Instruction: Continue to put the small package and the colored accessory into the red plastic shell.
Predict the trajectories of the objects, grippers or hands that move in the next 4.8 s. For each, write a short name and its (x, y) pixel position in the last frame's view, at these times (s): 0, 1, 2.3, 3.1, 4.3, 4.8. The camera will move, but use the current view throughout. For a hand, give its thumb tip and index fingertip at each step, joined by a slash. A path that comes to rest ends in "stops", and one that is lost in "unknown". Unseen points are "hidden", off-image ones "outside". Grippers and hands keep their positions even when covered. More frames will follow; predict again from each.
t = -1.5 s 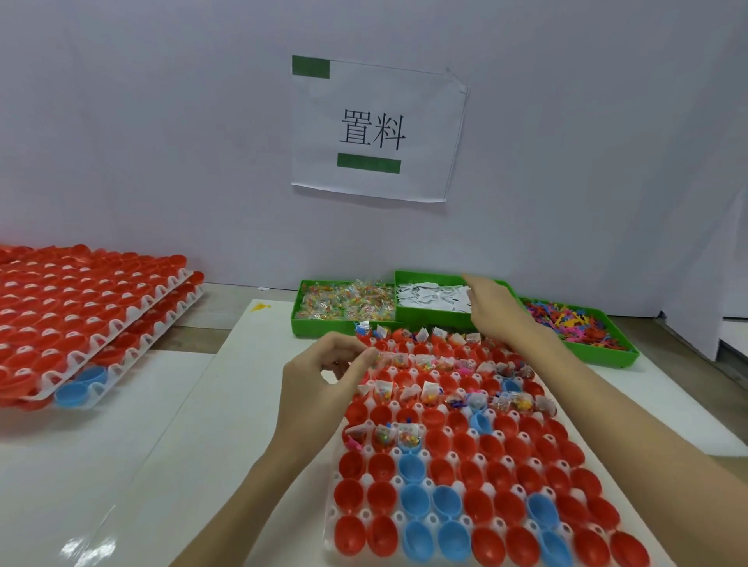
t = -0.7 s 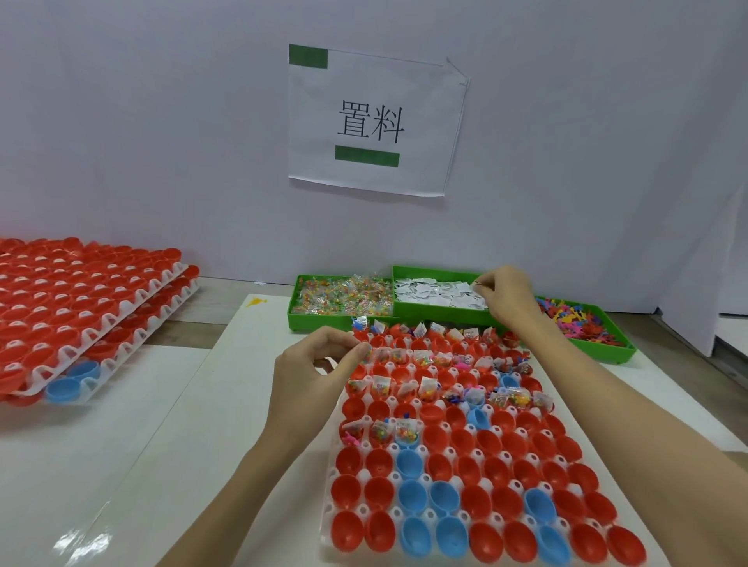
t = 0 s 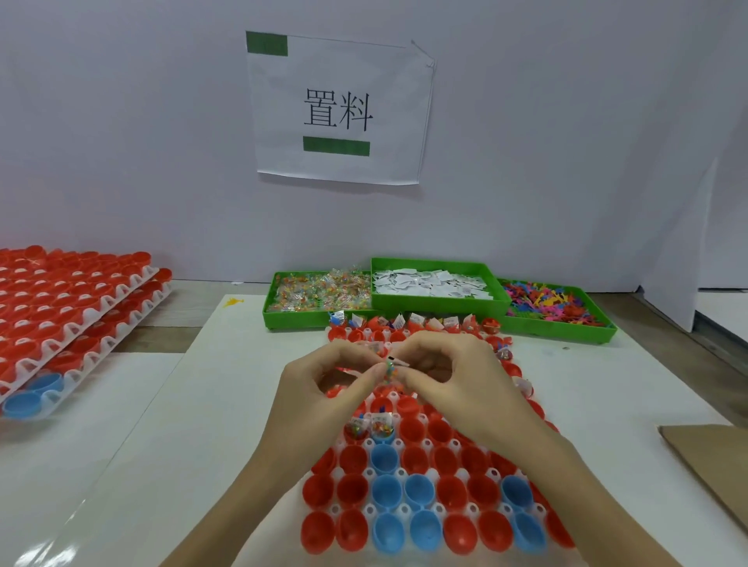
small clear candy packet: (389, 369) (365, 358) (369, 364) (409, 383) (412, 428) (416, 430)
folded white paper slip: (390, 364) (365, 351) (368, 358) (407, 378) (411, 426) (413, 415)
pink plastic accessory: hidden hidden (520, 267) (415, 378) hidden hidden
left hand: (381, 368)/(384, 362) (360, 356)/(368, 342) (367, 360)/(374, 345) (397, 384)/(401, 367) (409, 438)/(413, 425) (400, 440)/(405, 426)
right hand: (393, 370)/(386, 365) (512, 301)/(508, 297) (517, 270)/(522, 268) (417, 375)/(403, 370) (415, 420)/(408, 419) (411, 425)/(413, 425)

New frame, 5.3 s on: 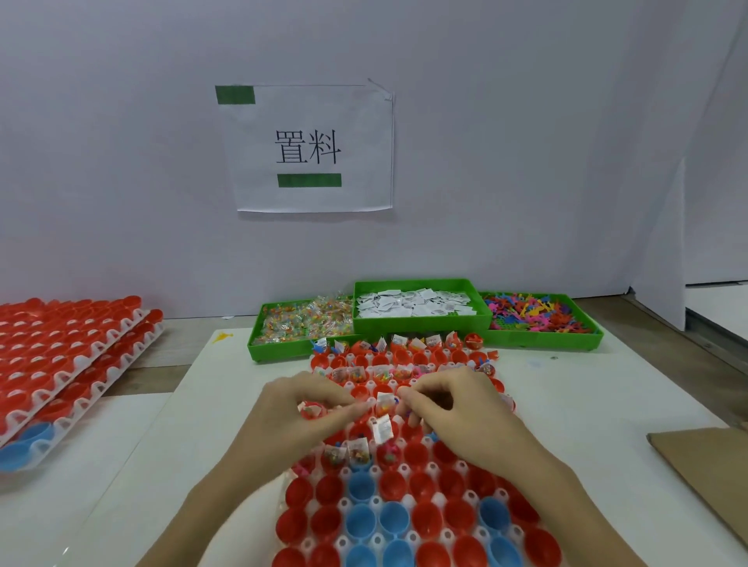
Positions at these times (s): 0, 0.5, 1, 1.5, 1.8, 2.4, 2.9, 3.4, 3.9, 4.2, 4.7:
folded white paper slip: (382, 429) (380, 407) (389, 446) (386, 449) (385, 451) (386, 455) (386, 457) (388, 450) stops
small clear packet of orange candy: hidden hidden hidden hidden hidden hidden hidden (304, 329) (298, 323) (326, 366) (322, 387)
left hand: (364, 409)/(363, 407) (381, 419)/(381, 413) (390, 447)/(389, 429) (389, 453)/(391, 449) (385, 445)/(389, 444) (295, 316)/(293, 315) (299, 313)/(298, 300) (296, 328)/(302, 324) (299, 318)/(306, 310) (328, 377)/(334, 356) (327, 390)/(326, 380)
right hand: (399, 385)/(402, 417) (392, 410)/(379, 406) (393, 435)/(391, 432) (397, 447)/(383, 450) (387, 438)/(386, 447) (378, 451)/(378, 449) (389, 446)/(377, 449) (406, 405)/(393, 414) (402, 406)/(395, 409) (388, 426)/(381, 418) (408, 301)/(403, 297)

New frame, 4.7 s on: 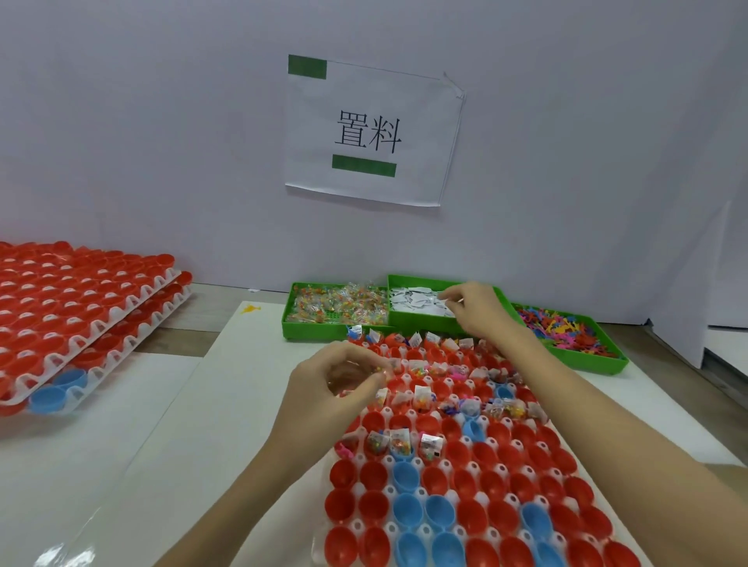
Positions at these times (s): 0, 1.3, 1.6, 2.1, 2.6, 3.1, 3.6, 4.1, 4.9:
small clear packet of orange candy: (381, 374) (417, 394) (426, 416) (410, 396) (403, 391) (401, 399) (451, 427) (465, 427) (463, 451)
folded white paper slip: hidden (432, 382) (425, 411) (407, 400) (400, 395) (399, 402) (449, 425) (464, 422) hidden
purple plastic accessory: hidden hidden hidden hidden hidden (544, 309) (452, 412) (466, 416) (468, 437)
left hand: (384, 378)/(387, 368) (412, 393)/(410, 385) (428, 409)/(420, 393) (408, 394)/(408, 386) (399, 390)/(398, 382) (400, 396)/(398, 388) (444, 429)/(446, 412) (463, 428)/(464, 412) (465, 446)/(465, 443)
right hand: (449, 301)/(442, 297) (440, 379)/(431, 367) (432, 403)/(421, 395) (538, 315)/(528, 318) (521, 337)/(525, 332) (543, 310)/(547, 310) (453, 421)/(451, 412) (469, 429)/(465, 418) (467, 446)/(465, 437)

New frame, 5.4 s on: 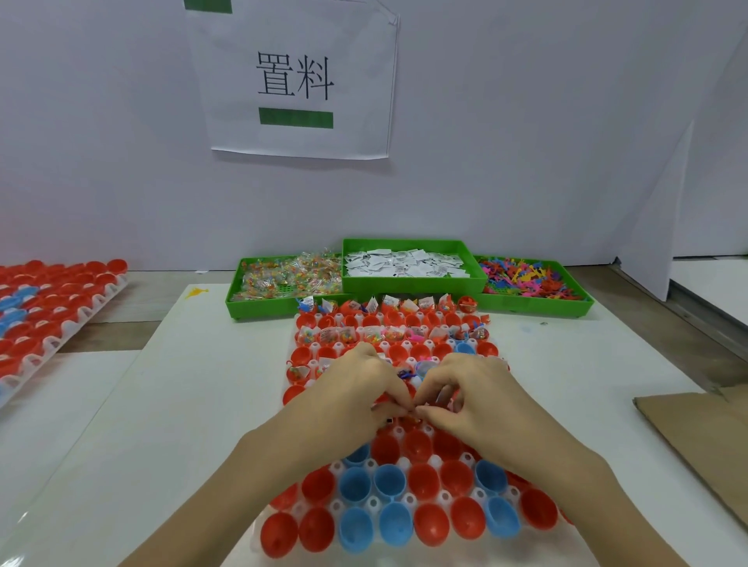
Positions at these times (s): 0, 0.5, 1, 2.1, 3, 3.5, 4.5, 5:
small clear packet of yellow candy: hidden hidden hidden hidden hidden hidden (285, 320) (300, 345)
left hand: (414, 403)/(426, 404) (417, 404)/(419, 401) (383, 417)/(385, 396) (381, 416)/(381, 410) (382, 421)/(385, 416) (292, 274)/(298, 270) (282, 308)/(285, 312) (292, 341)/(304, 334)
right hand: (414, 408)/(408, 407) (419, 411)/(410, 409) (405, 387)/(399, 386) (384, 408)/(379, 406) (409, 372)/(402, 378) (430, 350)/(423, 359) (448, 336)/(436, 337) (419, 261)/(418, 260)

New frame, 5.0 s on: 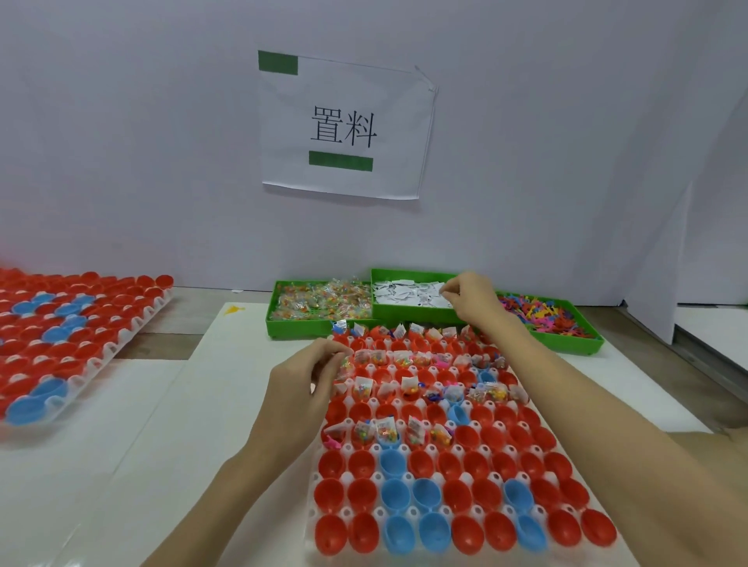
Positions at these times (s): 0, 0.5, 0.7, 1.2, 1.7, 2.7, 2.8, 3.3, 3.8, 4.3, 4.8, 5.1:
small clear packet of yellow candy: (346, 364) (354, 362) (361, 357) (405, 389) (394, 383) (371, 369) (373, 370) (403, 391) (424, 412) (484, 423) (467, 435) (467, 435)
folded white paper slip: hidden (445, 295) (446, 282) (404, 382) (392, 385) (370, 370) (372, 371) (402, 393) (423, 408) (483, 420) (472, 428) (467, 433)
pink plastic accessory: hidden hidden hidden hidden hidden (508, 309) (513, 306) (455, 356) (426, 398) (485, 409) hidden hidden
left hand: (338, 359)/(349, 353) (349, 362)/(356, 354) (354, 360)/(361, 348) (401, 392)/(399, 379) (391, 390)/(392, 375) (368, 375)/(365, 362) (370, 376)/(366, 364) (404, 396)/(400, 383) (421, 413)/(418, 394) (487, 415)/(479, 408) (473, 430)/(473, 424) (468, 426)/(474, 427)
right hand: (444, 293)/(442, 292) (445, 298)/(445, 300) (452, 281)/(453, 278) (411, 385)/(405, 380) (478, 304)/(466, 305) (504, 319)/(509, 314) (509, 310)/(517, 308) (459, 357)/(462, 340) (432, 400)/(421, 394) (489, 424)/(482, 412) (481, 430)/(465, 417) (482, 434)/(472, 421)

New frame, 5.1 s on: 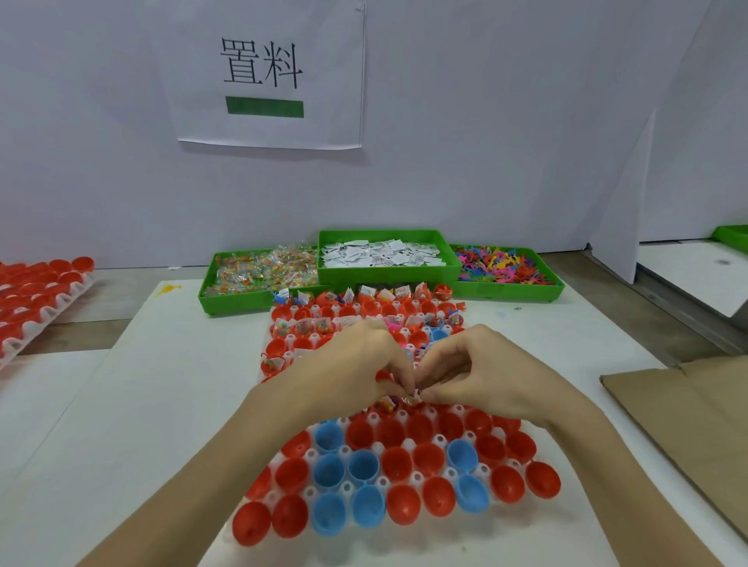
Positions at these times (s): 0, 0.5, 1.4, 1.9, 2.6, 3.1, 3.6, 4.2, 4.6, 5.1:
small clear candy packet: hidden hidden hidden hidden hidden hidden (278, 275) (288, 307) (283, 308) (285, 314)
left hand: (411, 389)/(418, 390) (409, 388)/(414, 377) (408, 391)/(416, 388) (406, 386)/(411, 382) (423, 380)/(419, 374) (276, 282)/(279, 274) (269, 274)/(277, 273) (251, 301)/(287, 295) (276, 317)/(286, 299) (273, 323)/(285, 304)
right hand: (426, 396)/(414, 384) (420, 390)/(412, 382) (415, 372)/(399, 366) (428, 387)/(414, 390) (433, 348)/(422, 351) (433, 341)/(420, 351) (434, 341)/(420, 348) (440, 314)/(426, 313) (407, 250)/(396, 244) (394, 260)/(398, 257)

